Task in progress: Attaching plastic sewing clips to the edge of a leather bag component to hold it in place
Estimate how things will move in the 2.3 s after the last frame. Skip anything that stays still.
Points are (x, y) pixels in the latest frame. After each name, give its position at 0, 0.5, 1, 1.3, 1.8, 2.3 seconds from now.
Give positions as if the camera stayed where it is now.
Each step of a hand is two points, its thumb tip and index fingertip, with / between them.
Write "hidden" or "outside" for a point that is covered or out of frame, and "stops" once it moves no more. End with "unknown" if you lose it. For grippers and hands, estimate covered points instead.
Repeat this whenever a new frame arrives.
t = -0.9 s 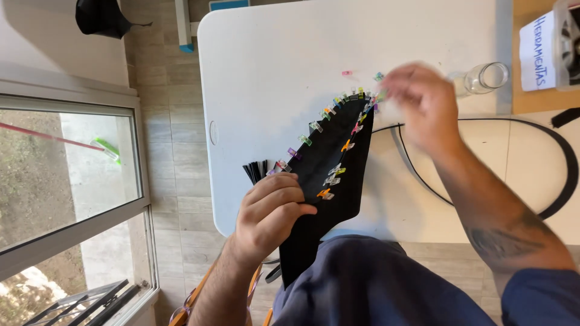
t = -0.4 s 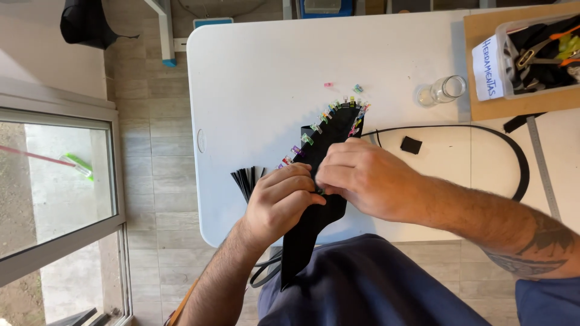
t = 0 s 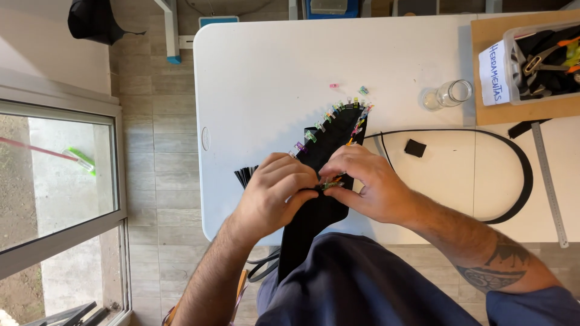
black leather bag piece edged with clips: (322, 163) (337, 159) (341, 189) (333, 192) (330, 208) (350, 251)
green plastic sewing clip: (327, 185) (331, 202) (344, 259) (318, 253) (306, 261) hidden
left hand: (322, 189)/(313, 183) (317, 196)/(310, 213) (343, 262)/(334, 268) (302, 266)/(258, 231) (268, 263)/(268, 260) (329, 283)/(326, 276)
right hand: (321, 191)/(321, 174) (389, 162)/(383, 154) (358, 179)/(364, 188) (358, 187)/(354, 194) (359, 200)/(363, 198) (408, 230)/(393, 250)

